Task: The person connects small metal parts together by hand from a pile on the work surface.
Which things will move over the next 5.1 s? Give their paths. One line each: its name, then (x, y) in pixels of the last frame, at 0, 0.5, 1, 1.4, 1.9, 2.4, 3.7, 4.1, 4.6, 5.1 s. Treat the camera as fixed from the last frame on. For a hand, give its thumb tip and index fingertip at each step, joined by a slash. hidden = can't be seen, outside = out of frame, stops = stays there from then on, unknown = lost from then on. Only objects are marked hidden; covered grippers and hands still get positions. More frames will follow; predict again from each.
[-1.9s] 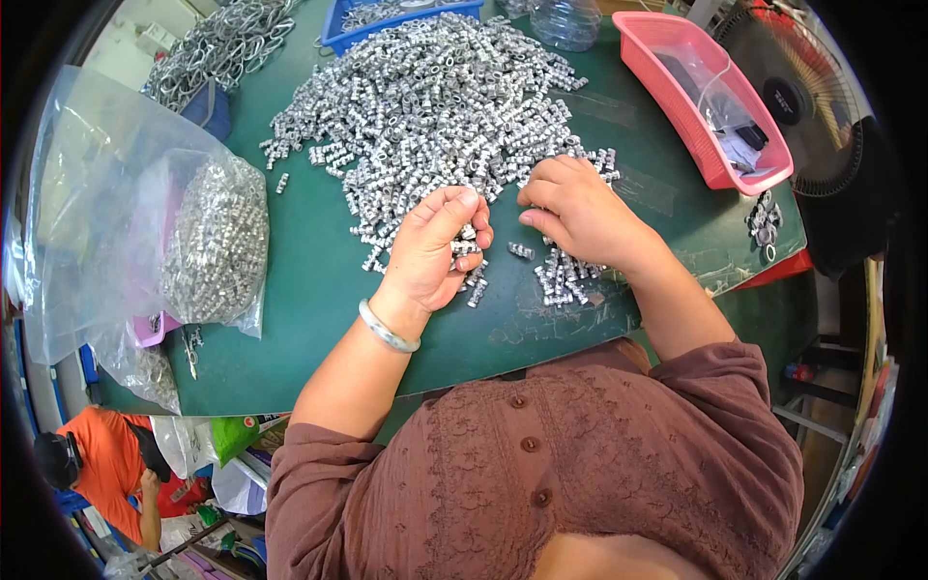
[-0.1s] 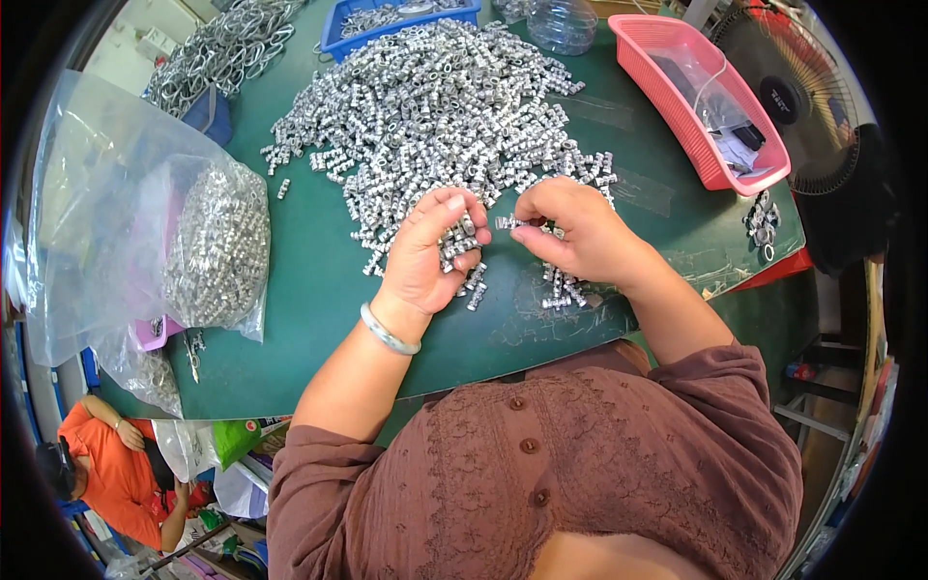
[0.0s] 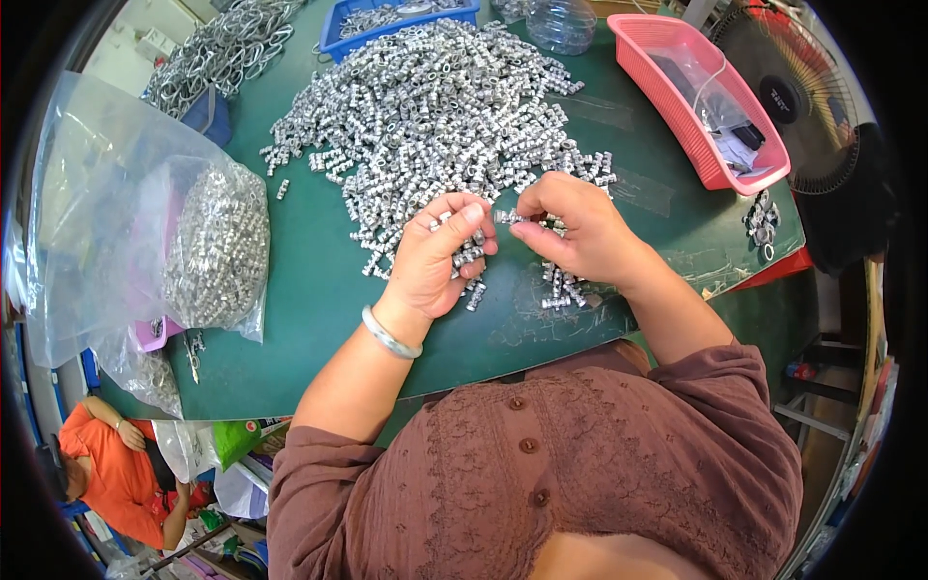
handful of small metal parts: (465, 249) (461, 244) (459, 236) (459, 237) (466, 251) (472, 256) (476, 260) (462, 255) (367, 232) hidden
small silver metal fitting: (508, 217) (480, 214) hidden hidden hidden hidden hidden hidden hidden hidden
left hand: (470, 208)/(480, 206) (462, 202)/(475, 204) (448, 199)/(465, 192) (458, 210)/(461, 189) (482, 216)/(482, 208) (487, 218)/(488, 221) (490, 223)/(496, 210) (460, 209)/(476, 206) (353, 184)/(358, 178) unknown
right hand: (521, 231)/(529, 219) (533, 230)/(535, 205) (543, 238)/(542, 214) (539, 237)/(542, 212) (525, 232)/(526, 215) (531, 217)/(534, 203) (522, 211)/(513, 211) (543, 219)/(540, 193) (540, 222)/(529, 179) (532, 206)/(524, 165)

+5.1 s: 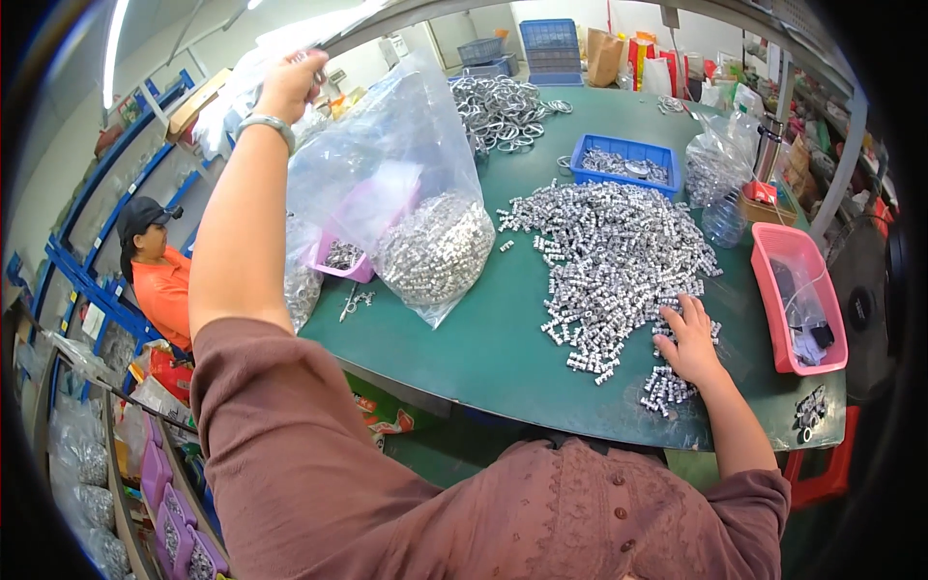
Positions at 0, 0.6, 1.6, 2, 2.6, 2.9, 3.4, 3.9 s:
left hand: (340, 54)/(338, 54) (362, 65)/(360, 57) (616, 404)/(633, 385) (618, 403)/(626, 391) (627, 380)/(639, 376) (626, 373)/(638, 373) (627, 378)/(637, 373) (634, 375)/(644, 379)
right hand: (662, 342)/(669, 312) (651, 347)/(659, 312) (648, 408)/(655, 397) (656, 411)/(662, 400) (659, 407)/(665, 400) (665, 403)/(671, 396) (665, 400)/(669, 392) (665, 401)/(673, 386)

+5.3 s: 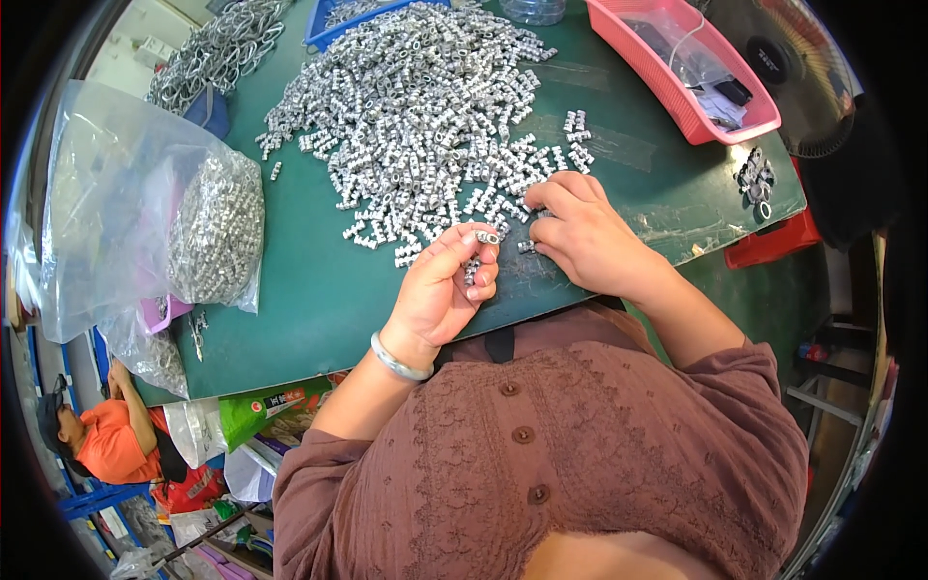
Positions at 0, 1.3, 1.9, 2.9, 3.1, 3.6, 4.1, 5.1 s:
handful of small metal parts: (471, 270) (471, 267) (470, 266) (459, 277) (458, 277) (449, 275) (457, 272) (466, 278)
left hand: (470, 236)/(486, 231) (508, 259)/(504, 243) (455, 236)/(476, 240) (459, 238)/(472, 234) (456, 240)/(471, 233) (443, 236)/(455, 233) (448, 234)/(467, 232) (469, 236)/(476, 231)
right hand: (548, 245)/(547, 235) (528, 247)/(522, 217) (533, 235)/(528, 221) (514, 235)/(503, 212) (516, 230)/(512, 218) (513, 233)/(510, 220) (513, 223)/(503, 204) (515, 219)/(514, 209)

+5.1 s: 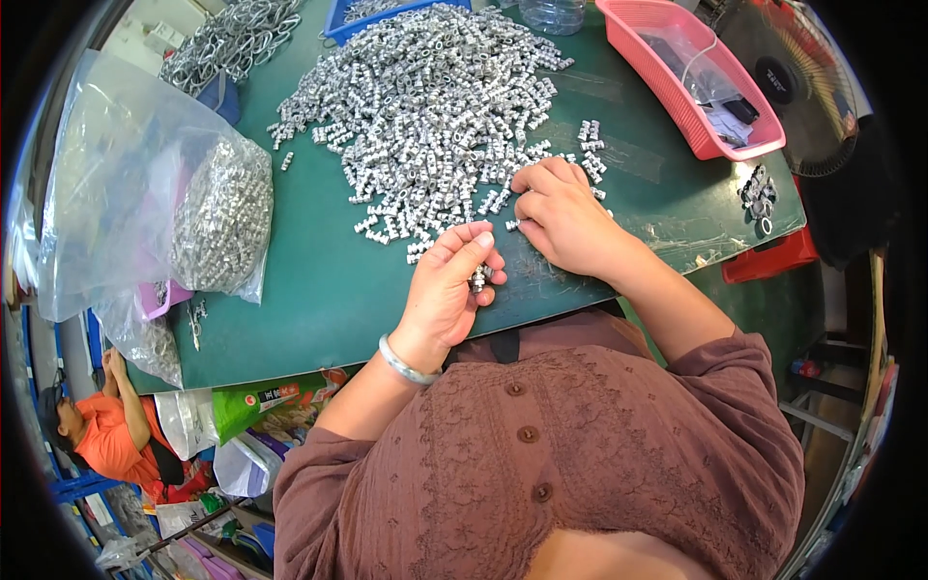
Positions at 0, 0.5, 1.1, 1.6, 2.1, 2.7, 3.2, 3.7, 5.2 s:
handful of small metal parts: (478, 277) (483, 270) (463, 262) (476, 263) (469, 264) (492, 278) (489, 272) (465, 269) (453, 271)
left hand: (484, 236)/(490, 232) (482, 229)/(490, 223) (445, 225)/(462, 227) (472, 222)/(481, 216) (458, 218)/(477, 225) (496, 233)/(504, 236) (490, 231)/(499, 231) (462, 233)/(478, 225) (437, 235)/(457, 225)
right hand: (528, 222)/(527, 212) (518, 227)/(512, 212) (521, 211)/(520, 200) (512, 233)/(513, 224) (549, 234)/(548, 223) (527, 246)/(521, 225) (523, 251)/(512, 211) (535, 228)/(530, 220) (514, 211)/(514, 203)

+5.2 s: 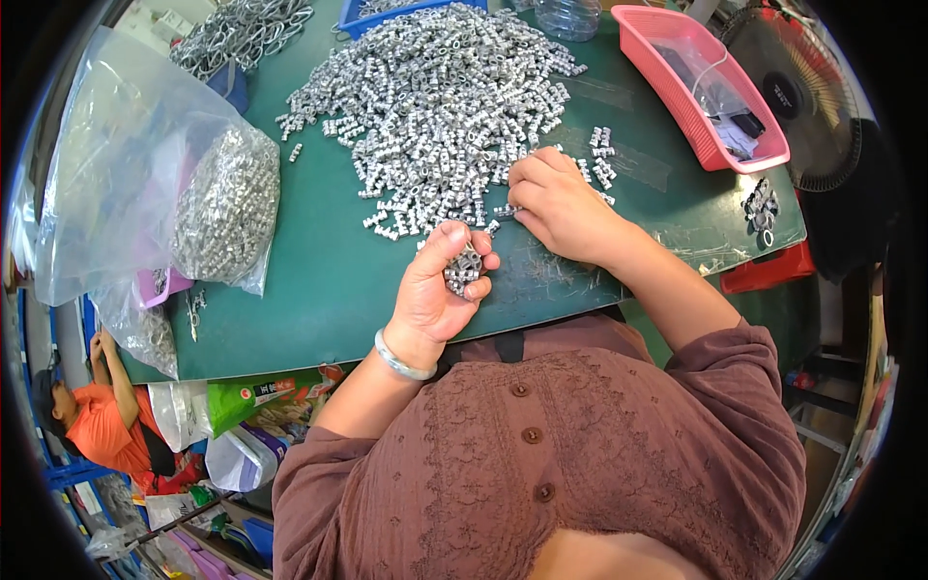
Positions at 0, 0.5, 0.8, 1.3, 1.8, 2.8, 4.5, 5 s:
handful of small metal parts: (463, 270) (468, 264) (449, 270) (452, 281) (444, 276) (448, 288) hidden (107, 178)
left hand: (448, 232)/(467, 224) (454, 219)/(471, 224) (435, 227)/(452, 234) (448, 245)/(457, 227) (434, 235)/(448, 231) (441, 249)/(452, 243) unknown
right hand: (524, 213)/(524, 205) (515, 233)/(508, 215) (504, 239)/(502, 226) (495, 243)/(493, 232) (495, 252)/(490, 236) (480, 253)/(482, 251) unknown

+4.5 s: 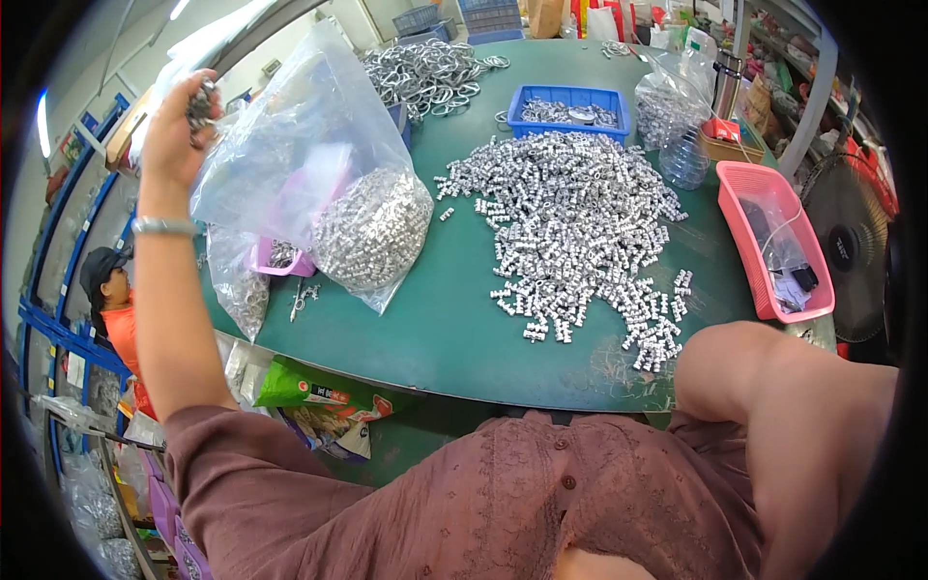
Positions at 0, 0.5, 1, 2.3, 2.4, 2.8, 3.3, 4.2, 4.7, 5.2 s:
handful of small metal parts: (200, 106) (289, 146) hidden hidden hidden hidden hidden hidden hidden hidden
small silver metal fitting: hidden hidden hidden (539, 284) (542, 284) (526, 271) (517, 269) (509, 281) (504, 287) (511, 299)
left hand: (198, 74)/(212, 76) (313, 131)/(311, 136) (327, 87)/(332, 66) (529, 288)/(528, 277) (532, 290)/(532, 281) (512, 271)/(521, 269) (506, 267)/(516, 270) (527, 276)/(534, 278) (509, 270)/(527, 265) (523, 277)/(530, 277)

